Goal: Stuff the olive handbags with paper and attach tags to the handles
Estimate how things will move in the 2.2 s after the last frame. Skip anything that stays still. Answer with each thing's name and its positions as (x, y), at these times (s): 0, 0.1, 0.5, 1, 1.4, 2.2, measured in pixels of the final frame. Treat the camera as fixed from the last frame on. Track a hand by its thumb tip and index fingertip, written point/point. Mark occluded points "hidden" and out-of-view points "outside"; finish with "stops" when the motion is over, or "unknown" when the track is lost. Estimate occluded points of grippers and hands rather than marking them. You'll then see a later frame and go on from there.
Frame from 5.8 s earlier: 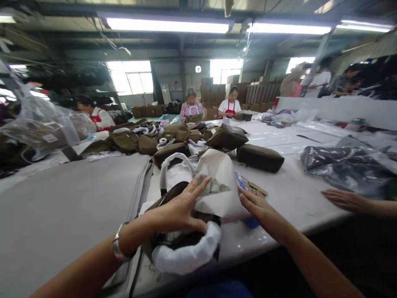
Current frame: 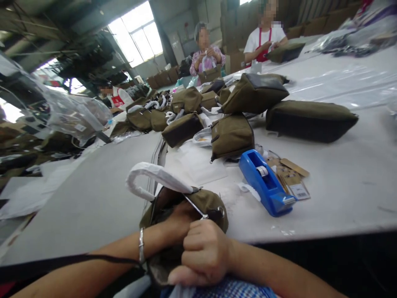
olive handbag with wrapped handles and leopard charm: (183, 232) (177, 236) (175, 241) (173, 240) (173, 239) (174, 246)
right hand: (168, 289)/(195, 268) (181, 273)/(193, 259) (213, 210)/(213, 204) (210, 205)/(208, 196) (209, 204)/(210, 194) (219, 203)/(219, 191)

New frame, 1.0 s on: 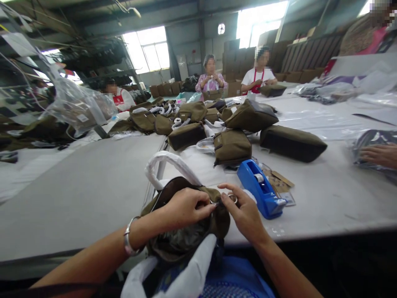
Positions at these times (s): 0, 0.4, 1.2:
left hand: (212, 207)/(203, 215) (203, 208)/(199, 214) (158, 215)/(149, 226)
right hand: (223, 194)/(220, 188) (222, 193)/(221, 187) (232, 192)/(228, 186)

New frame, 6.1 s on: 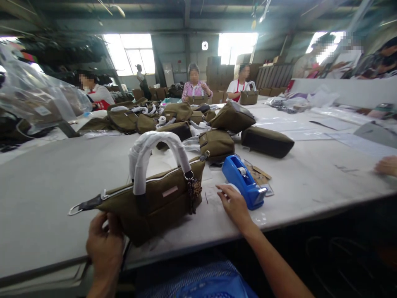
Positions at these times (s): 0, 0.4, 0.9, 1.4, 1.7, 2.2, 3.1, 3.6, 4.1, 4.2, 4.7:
olive handbag with wrapped handles and leopard charm: (156, 203) (157, 210) (155, 214) (153, 209) stops
thin plastic tag fastener: hidden (209, 190) (201, 212) (198, 220) (197, 224) (209, 197) (200, 185) (200, 185) (199, 187) (200, 187) (196, 188)
left hand: (115, 210)/(109, 210) (103, 239)/(97, 237) (196, 227)/(198, 203) (193, 232)/(195, 243) (197, 229)/(195, 246) (190, 214)/(194, 209) (187, 207)/(191, 196) stops
right hand: (218, 192)/(214, 186) (210, 190)/(206, 191) (212, 217)/(197, 213) (243, 197)/(240, 186) (207, 233)/(197, 225) (213, 198)/(211, 199) (207, 183)/(202, 186) (207, 184)/(202, 187) (206, 188)/(200, 189) (206, 187)/(200, 189) (200, 188)/(198, 185)

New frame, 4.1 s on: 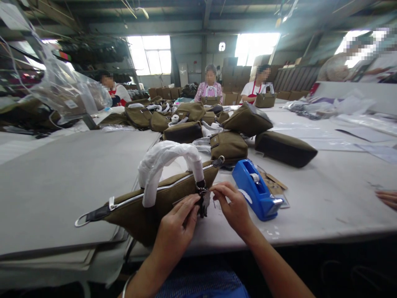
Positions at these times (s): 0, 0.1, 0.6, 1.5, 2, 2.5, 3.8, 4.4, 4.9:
left hand: (195, 209)/(201, 198) (195, 208)/(201, 198) (194, 209)/(200, 199) (187, 188)/(187, 190) (198, 194)/(198, 187) (201, 198)/(205, 197) (197, 192)/(199, 189) (199, 205)/(196, 190) (198, 202)/(194, 204)
right hand: (216, 191)/(209, 192) (216, 191)/(210, 192) (209, 190)/(208, 187) (230, 193)/(229, 194) (218, 195)/(214, 194) (208, 198)/(208, 194) (212, 191)/(208, 186) (201, 200)/(202, 194) (208, 208)/(199, 204)

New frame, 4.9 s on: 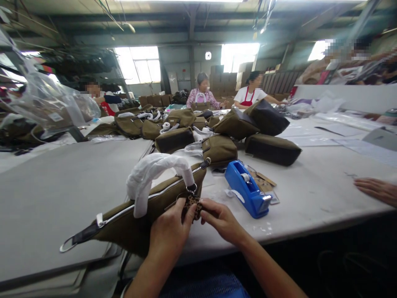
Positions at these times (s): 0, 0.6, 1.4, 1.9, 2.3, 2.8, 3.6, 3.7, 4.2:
olive handbag with wrapped handles and leopard charm: (152, 215) (153, 213) (148, 215) (149, 216) (148, 217) (150, 215) (160, 219) (165, 224) (166, 215)
small translucent white wrapping sheet: hidden hidden (214, 184) (217, 236) (216, 239) (209, 234) (204, 222) (214, 229) (234, 216)
left hand: (192, 206)/(188, 208) (191, 199)/(189, 202) (188, 198)/(184, 187) (187, 197)/(184, 185) (186, 198)/(183, 186) (190, 200)/(184, 195) (165, 218)/(171, 209) (173, 220)/(179, 211) (189, 209)/(189, 200)
right hand: (201, 211)/(193, 208) (193, 199)/(188, 199) (218, 174)/(214, 166) (230, 225)/(230, 228) (220, 199)/(224, 196) (215, 212)/(211, 204) (211, 198)/(207, 199) (219, 199)/(217, 196) (249, 205)/(246, 193)

